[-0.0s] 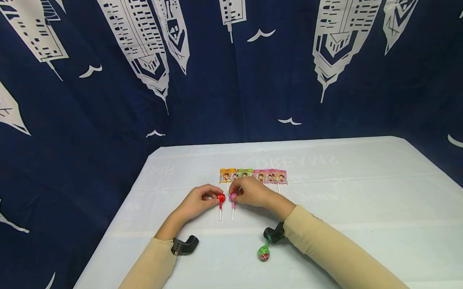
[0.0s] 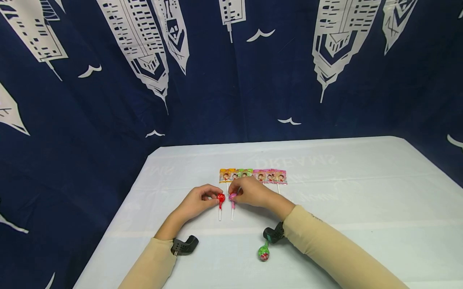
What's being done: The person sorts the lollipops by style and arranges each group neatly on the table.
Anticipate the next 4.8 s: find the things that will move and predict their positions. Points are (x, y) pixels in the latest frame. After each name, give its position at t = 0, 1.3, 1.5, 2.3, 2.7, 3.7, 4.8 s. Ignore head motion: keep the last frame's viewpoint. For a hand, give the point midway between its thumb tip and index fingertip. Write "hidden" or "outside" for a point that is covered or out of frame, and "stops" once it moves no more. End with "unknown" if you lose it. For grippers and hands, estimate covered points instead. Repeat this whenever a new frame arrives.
green round lollipop: (263, 253) (263, 253) (263, 253) (263, 253) (263, 253) (263, 252) (249, 208)
right hand: (235, 197) (242, 193) (247, 196) (265, 242) (267, 253) (266, 257) (251, 210)

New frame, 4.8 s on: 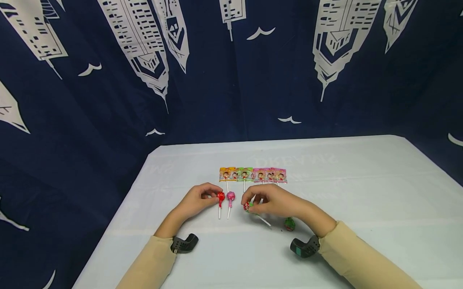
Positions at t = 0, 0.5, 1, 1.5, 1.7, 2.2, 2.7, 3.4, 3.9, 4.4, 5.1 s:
green round lollipop: (249, 206) (247, 198) (245, 198) (241, 199) stops
right hand: (251, 208) (251, 197) (248, 198) (245, 198) (245, 197) (244, 196) (248, 193) (263, 198) (280, 213) (287, 218) (293, 225)

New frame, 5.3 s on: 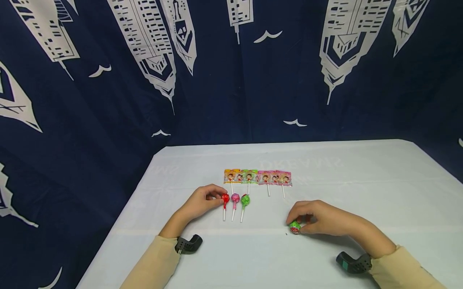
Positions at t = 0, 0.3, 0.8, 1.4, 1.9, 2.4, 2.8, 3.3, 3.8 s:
green round lollipop: (295, 227) (294, 227) (292, 219) (285, 209) (272, 200) (263, 199) (258, 199) (256, 201) (254, 201)
right hand: (299, 228) (299, 228) (297, 220) (288, 209) (276, 201) (267, 199) (261, 198) (259, 200) (258, 200)

